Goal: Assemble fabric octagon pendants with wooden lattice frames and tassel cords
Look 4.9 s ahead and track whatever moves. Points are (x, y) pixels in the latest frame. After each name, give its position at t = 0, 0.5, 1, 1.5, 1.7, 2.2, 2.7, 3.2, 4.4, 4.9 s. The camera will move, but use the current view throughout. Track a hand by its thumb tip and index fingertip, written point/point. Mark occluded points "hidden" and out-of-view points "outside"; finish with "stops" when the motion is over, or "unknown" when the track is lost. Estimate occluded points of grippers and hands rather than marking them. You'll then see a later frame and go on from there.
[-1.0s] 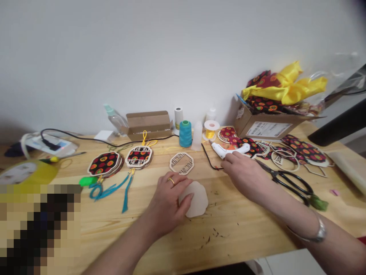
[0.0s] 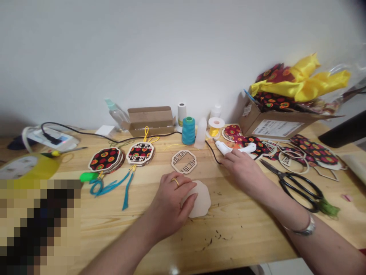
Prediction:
plain wooden octagon plate: (197, 199) (197, 199) (196, 199) (196, 199) (196, 199) (196, 199) (196, 199) (197, 198) (195, 198) (193, 190)
wooden lattice octagon frame: (184, 161) (184, 161) (184, 161) (184, 161) (184, 161) (184, 161) (184, 161) (184, 161) (171, 166) (170, 165)
white hot glue gun: (231, 150) (231, 150) (232, 150) (233, 154) (233, 154) (233, 154) (233, 154) (233, 154) (229, 154) (226, 165)
left hand: (193, 194)/(198, 186) (193, 194)/(198, 186) (193, 194)/(198, 186) (190, 190)/(196, 185) (188, 186)/(195, 184) (187, 185)/(192, 185) (183, 183)/(190, 171) (192, 204)/(197, 179) (182, 182)/(176, 163) (187, 203)/(193, 174)
right hand: (227, 166)/(223, 167) (228, 166)/(215, 157) (224, 166)/(223, 171) (220, 170)/(217, 176) (230, 261)/(213, 260) (226, 169)/(226, 173) (229, 239)/(221, 246) (240, 236)/(223, 257) (238, 156)/(227, 146) (235, 166)/(222, 162)

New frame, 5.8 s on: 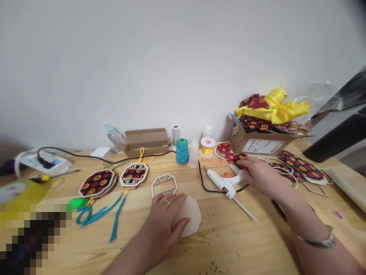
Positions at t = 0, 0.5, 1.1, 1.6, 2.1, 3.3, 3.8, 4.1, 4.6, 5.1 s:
white hot glue gun: (225, 183) (225, 183) (225, 183) (225, 183) (223, 185) (286, 148) (247, 176) (229, 195) (237, 174) (236, 179)
dark patterned fabric octagon: (240, 159) (242, 161) (248, 148) (192, 211) (166, 193) (156, 190) stops
left hand: (182, 217)/(187, 198) (182, 214)/(187, 200) (179, 206)/(182, 192) (192, 255)/(189, 192) (169, 188)/(165, 178) (186, 253)/(175, 217) (189, 246)/(180, 221) (190, 226)/(181, 216) (188, 223)/(181, 227) (186, 222)/(181, 230)
right hand: (244, 171)/(235, 168) (246, 164)/(247, 170) (245, 157)/(241, 158) (201, 223)/(197, 221) (235, 184)/(219, 174) (264, 149)/(267, 147) (233, 176)/(234, 172) (218, 199)/(219, 198) (244, 174)/(239, 168) (226, 162)/(221, 157)

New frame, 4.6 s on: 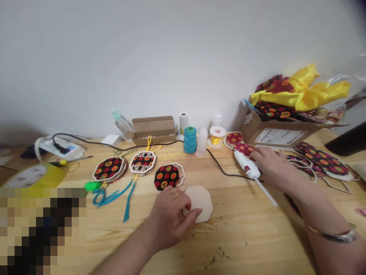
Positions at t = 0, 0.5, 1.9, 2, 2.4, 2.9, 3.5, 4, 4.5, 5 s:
plain wooden octagon plate: (198, 204) (197, 204) (198, 221) (198, 221) (198, 221) (197, 204) stops
translucent glue bottle: (202, 142) (202, 142) (204, 183) (206, 183) (231, 176) (216, 175) (210, 178) (207, 179) (208, 179) (214, 174)
left hand: (196, 210)/(189, 214) (195, 209)/(190, 216) (198, 212)/(200, 209) (200, 215)/(204, 212) (196, 223)/(187, 174) (193, 221)/(190, 173) (185, 197)/(179, 187) (185, 198)/(178, 189) stops
right hand: (255, 165)/(249, 159) (238, 152)/(232, 147) (207, 197)/(188, 197) (207, 204)/(192, 199) (218, 179)/(220, 165) (210, 184)/(213, 174) (203, 183)/(209, 178) (199, 185)/(206, 181) (201, 185)/(207, 179) (204, 181)/(211, 174)

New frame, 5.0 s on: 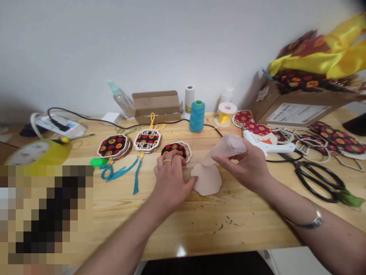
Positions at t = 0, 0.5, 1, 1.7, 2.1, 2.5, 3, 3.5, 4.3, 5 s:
translucent glue bottle: (225, 149) (229, 147) (218, 155) (224, 150) (229, 147) (223, 152) (222, 152) (219, 155) (229, 148) (236, 151)
left hand: (192, 174)/(184, 167) (192, 175)/(184, 168) (193, 174)/(185, 167) (193, 174)/(185, 168) (193, 174)/(185, 168) (193, 173)/(185, 168) (193, 174)/(185, 168) (194, 174)/(185, 168) (193, 174)/(184, 168) (203, 194)/(196, 172)
right hand: (214, 156)/(221, 150) (218, 155)/(223, 146) (210, 161)/(216, 157) (213, 157)/(220, 151) (218, 154)/(223, 145) (212, 159)/(218, 152) (211, 158)/(219, 154) (209, 160)/(217, 156) (218, 154)/(225, 148) (225, 159)/(232, 151)

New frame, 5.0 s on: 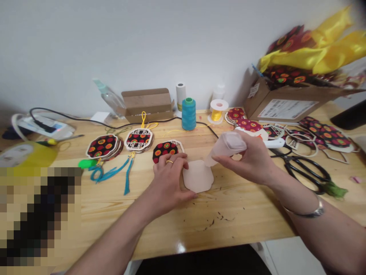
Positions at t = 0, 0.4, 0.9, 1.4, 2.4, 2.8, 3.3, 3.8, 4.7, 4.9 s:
translucent glue bottle: (225, 148) (228, 151) (227, 157) (231, 151) (228, 154) (227, 159) (225, 163) (217, 172) (224, 170) (226, 167)
left hand: (195, 192)/(188, 171) (194, 192)/(188, 172) (194, 192)/(187, 172) (195, 191)/(188, 172) (194, 190)/(188, 172) (194, 191)/(188, 171) (189, 183)/(184, 168) stops
right hand: (215, 156)/(221, 149) (216, 161)/(226, 155) (216, 171)/(226, 164) (219, 162)/(230, 153) (217, 164)/(227, 157) (216, 174)/(226, 166) (213, 178)/(221, 167) (206, 189)/(216, 174) (213, 185)/(223, 174) (214, 182)/(224, 172)

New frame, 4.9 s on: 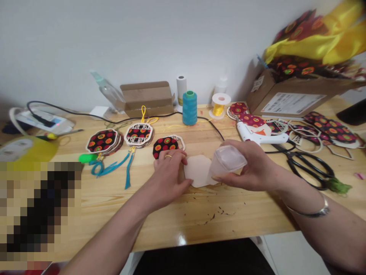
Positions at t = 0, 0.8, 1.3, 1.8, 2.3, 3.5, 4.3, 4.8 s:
translucent glue bottle: (228, 161) (216, 153) (209, 157) (211, 150) (211, 152) (210, 165) (223, 161) (225, 150)
left hand: (189, 178)/(186, 166) (179, 172)/(180, 161) (182, 175)/(180, 161) (182, 175)/(180, 162) (181, 174)/(180, 162) (180, 169)/(179, 161) (180, 169)/(180, 161) (176, 167)/(177, 160)
right hand: (216, 177)/(226, 166) (205, 161)/(218, 153) (197, 166)/(210, 157) (199, 158)/(211, 151) (199, 160)/(211, 152) (198, 178)/(212, 167) (211, 175)/(221, 164) (211, 160)/(224, 151)

